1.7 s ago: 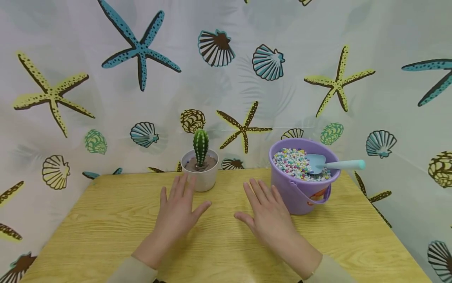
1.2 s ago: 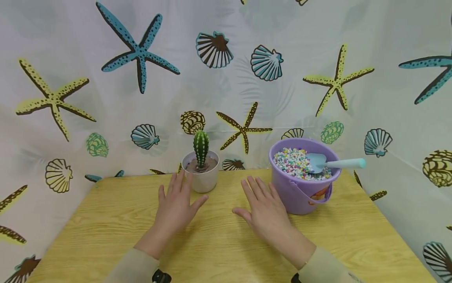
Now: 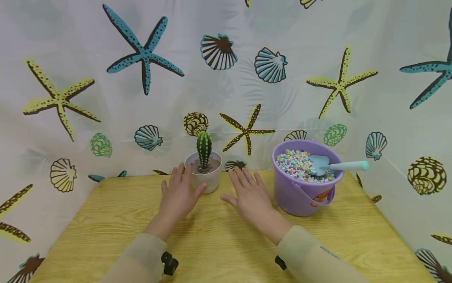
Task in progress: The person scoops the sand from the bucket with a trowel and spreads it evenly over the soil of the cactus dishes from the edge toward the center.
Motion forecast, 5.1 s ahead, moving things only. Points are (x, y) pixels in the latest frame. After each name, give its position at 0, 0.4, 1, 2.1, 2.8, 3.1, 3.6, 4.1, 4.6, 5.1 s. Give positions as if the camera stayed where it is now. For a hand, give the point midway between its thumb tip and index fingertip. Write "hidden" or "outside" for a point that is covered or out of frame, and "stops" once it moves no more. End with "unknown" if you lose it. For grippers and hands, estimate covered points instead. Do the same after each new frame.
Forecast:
cactus in white pot: (204, 169) (204, 169) (204, 169) (204, 170) (209, 173) (209, 174) (212, 179) (215, 183) (216, 186) (220, 190)
left hand: (189, 170) (188, 167) (186, 164) (185, 166) (188, 170) (190, 172) (192, 177) (196, 182) (197, 184) (201, 189)
right hand: (215, 178) (210, 175) (209, 172) (204, 173) (208, 176) (210, 178) (214, 182) (218, 187) (219, 190) (223, 194)

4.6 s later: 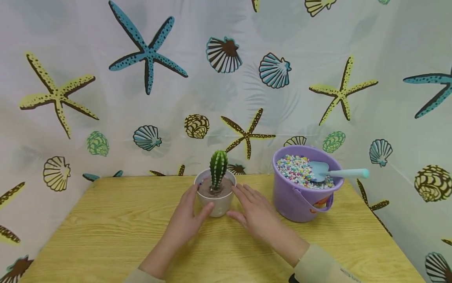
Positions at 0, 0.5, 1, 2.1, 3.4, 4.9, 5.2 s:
cactus in white pot: (216, 189) (220, 193) (225, 197) (228, 198) (228, 199) (227, 204) (226, 205)
left hand: (197, 187) (200, 192) (204, 199) (208, 184) (215, 185) (215, 190) (213, 191)
right hand: (219, 193) (223, 197) (229, 201) (239, 201) (267, 184) (302, 165) (313, 164)

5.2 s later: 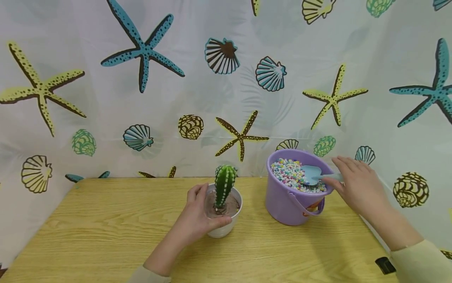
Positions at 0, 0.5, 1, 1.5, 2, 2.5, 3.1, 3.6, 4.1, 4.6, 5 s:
right hand: (306, 166) (312, 170) (313, 175) (316, 174) (321, 172) (321, 176) (316, 178) (310, 179) (307, 177) stops

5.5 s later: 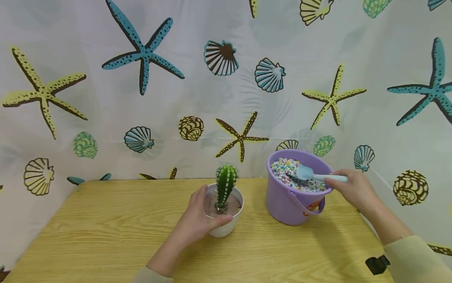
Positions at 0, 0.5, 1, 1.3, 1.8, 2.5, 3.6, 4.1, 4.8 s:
light blue plastic trowel: (317, 176) (315, 170) (318, 171) (319, 173) (318, 173) (314, 171) (296, 180) (287, 185) (278, 194)
right hand: (304, 175) (302, 169) (306, 172) (308, 175) (308, 175) (305, 173) (291, 180) (284, 185) (275, 192)

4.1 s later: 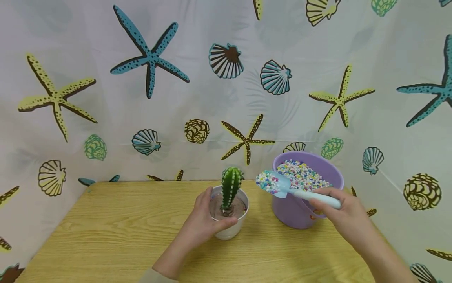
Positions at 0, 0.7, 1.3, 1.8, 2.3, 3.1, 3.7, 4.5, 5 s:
light blue plastic trowel: (294, 191) (284, 200) (277, 205) (273, 206) (270, 206) (268, 205) (268, 203) stops
right hand: (290, 191) (281, 198) (274, 202) (270, 202) (266, 202) (264, 201) (264, 200) stops

